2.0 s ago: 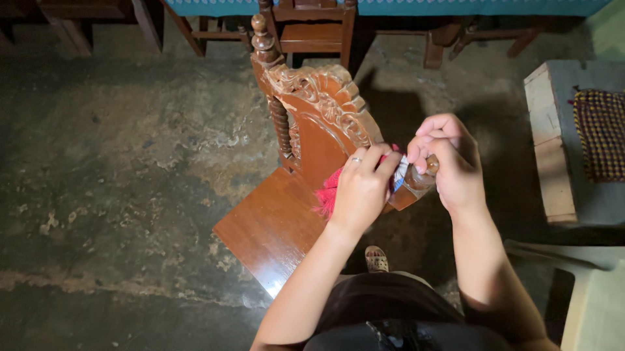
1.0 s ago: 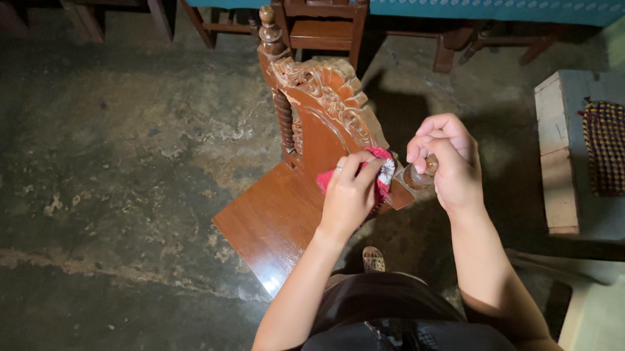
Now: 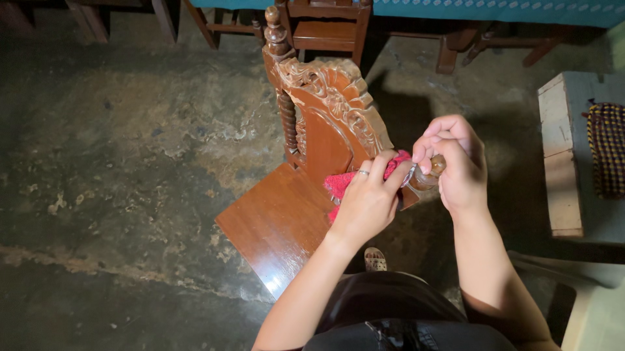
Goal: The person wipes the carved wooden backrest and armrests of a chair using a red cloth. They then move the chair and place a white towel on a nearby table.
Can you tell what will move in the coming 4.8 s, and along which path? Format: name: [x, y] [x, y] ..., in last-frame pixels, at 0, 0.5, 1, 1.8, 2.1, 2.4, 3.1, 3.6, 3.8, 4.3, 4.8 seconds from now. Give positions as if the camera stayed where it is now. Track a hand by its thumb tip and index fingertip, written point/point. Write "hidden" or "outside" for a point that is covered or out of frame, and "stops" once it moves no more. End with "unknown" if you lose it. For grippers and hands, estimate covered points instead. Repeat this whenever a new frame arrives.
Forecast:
red cloth with white and blue patches: [363, 182] [365, 195] [364, 201] [390, 217] [399, 221] [412, 206] [429, 197] [405, 200] [388, 192] [408, 192] [412, 195]
left hand: [392, 194]/[409, 161] [390, 210]/[403, 183] [394, 220]/[406, 197] [428, 215]/[430, 194] [451, 207]/[452, 193] [456, 205]/[454, 191] [424, 195]/[428, 179] [412, 173]/[417, 160] [417, 164]/[423, 151] [421, 179]/[420, 163] [427, 194]/[423, 181]
right hand: [437, 140]/[430, 133] [436, 142]/[429, 137] [437, 145]/[430, 135] [444, 141]/[438, 129] [452, 140]/[443, 124] [453, 138]/[446, 123] [454, 132]/[452, 115] [453, 132]/[454, 116] [452, 131]/[453, 117] [454, 131]/[455, 117] [458, 134]/[460, 119]

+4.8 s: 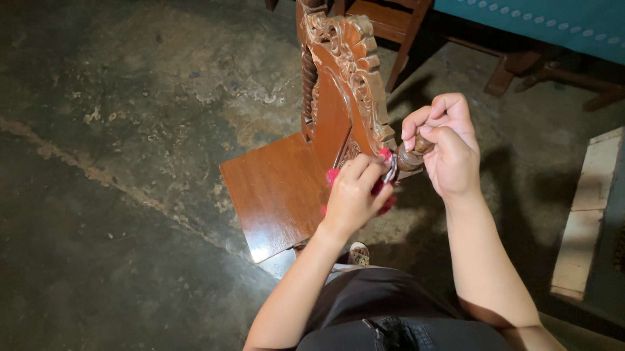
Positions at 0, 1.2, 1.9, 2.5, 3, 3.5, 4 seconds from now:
red cloth with white and blue patches: [371, 180] [366, 197] [352, 157] [324, 112] [313, 69] [314, 74] [325, 88]
left hand: [388, 185]/[385, 169] [410, 210]/[415, 189] [353, 146]/[341, 139] [314, 79]/[305, 74] [371, 63]/[372, 43] [362, 49]/[368, 32] [335, 31]/[340, 31]
right hand: [430, 128]/[436, 113] [432, 132]/[438, 114] [408, 128]/[412, 120] [355, 111]/[374, 80] [354, 116]/[374, 90] [354, 104]/[373, 76] [343, 76]/[364, 68]

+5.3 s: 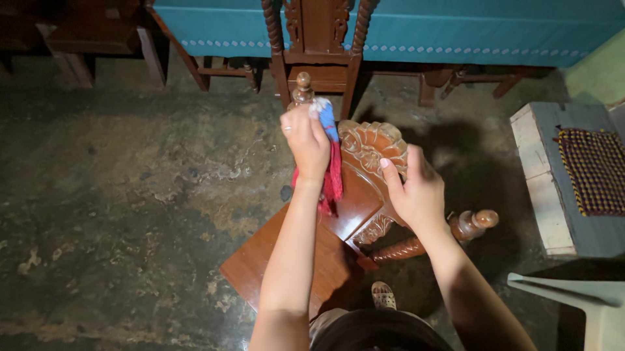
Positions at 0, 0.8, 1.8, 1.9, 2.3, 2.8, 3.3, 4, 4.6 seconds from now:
red cloth with white and blue patches: [327, 156] [302, 171] [300, 121] [304, 128] [296, 133] [298, 148] [315, 159] [314, 158] [367, 195]
left hand: [314, 113]/[316, 106] [324, 156]/[314, 141] [310, 82]/[294, 65] [311, 81]/[300, 68] [296, 105]/[280, 80] [317, 133]/[313, 116] [333, 104]/[327, 114] [341, 160]/[340, 137] [393, 176]/[370, 150]
right hand: [384, 160]/[401, 149] [379, 159]/[397, 158] [379, 162]/[398, 164] [378, 162]/[400, 165] [376, 162]/[400, 167] [382, 161]/[401, 165] [382, 164]/[397, 149] [384, 167]/[402, 144] [403, 166]/[404, 141]

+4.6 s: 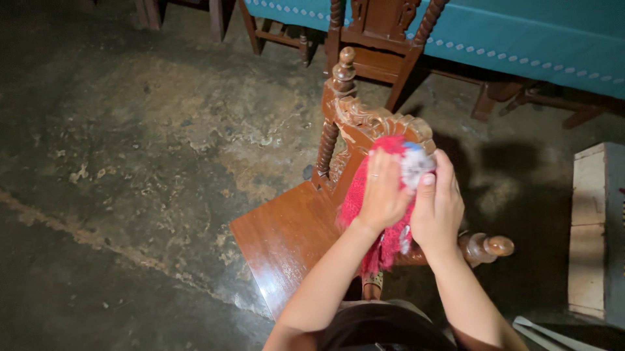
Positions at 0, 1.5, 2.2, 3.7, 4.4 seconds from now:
red cloth with white and blue patches: [386, 195] [392, 155] [384, 161] [365, 144] [387, 150]
left hand: [417, 183]/[400, 151] [417, 152]/[399, 121] [416, 159]/[392, 126] [370, 111]/[372, 101] [429, 151]/[440, 125]
right hand: [428, 174]/[437, 149] [427, 172]/[437, 148] [416, 167]/[432, 149] [418, 171]/[435, 148] [421, 174]/[434, 151]

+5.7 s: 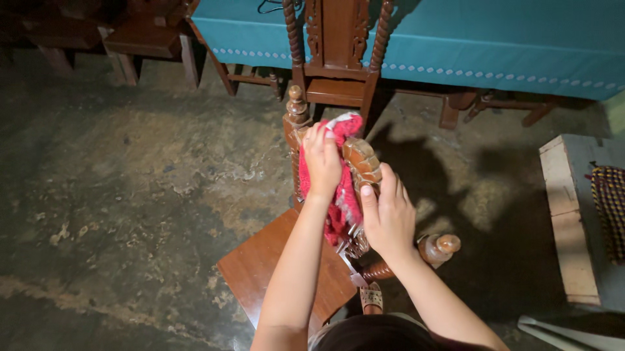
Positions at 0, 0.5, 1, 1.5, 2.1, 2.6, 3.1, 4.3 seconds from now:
red cloth with white and blue patches: [334, 175] [340, 167] [334, 169] [338, 171] [326, 174] [317, 169] [296, 138] [300, 149]
left hand: [329, 135]/[331, 124] [359, 149]/[360, 134] [327, 133]/[328, 121] [363, 155]/[362, 140] [342, 146]/[343, 131] [320, 134]/[325, 130] [311, 97]/[294, 80] [316, 150]/[308, 144]

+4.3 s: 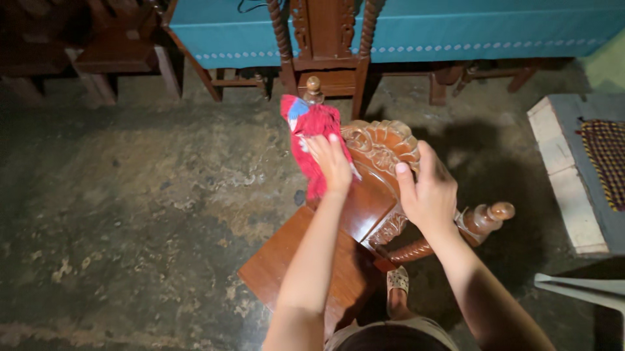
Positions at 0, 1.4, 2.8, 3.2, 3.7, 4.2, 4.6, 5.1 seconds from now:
red cloth with white and blue patches: [315, 138] [377, 186] [390, 194] [464, 217] [474, 215] [457, 244] [616, 220] [490, 210]
left hand: [334, 136]/[321, 132] [418, 183]/[403, 155] [420, 215]/[431, 205] [469, 219]/[484, 208] [489, 227]/[480, 208] [426, 247]/[413, 236] [615, 257]/[585, 221] [502, 241]/[457, 217]
right hand: [400, 164]/[420, 141] [409, 165]/[418, 137] [485, 186]/[463, 175] [528, 206]/[507, 178] [500, 218]/[492, 180] [554, 204]/[548, 168] [609, 213]/[604, 191] [492, 226]/[482, 211]

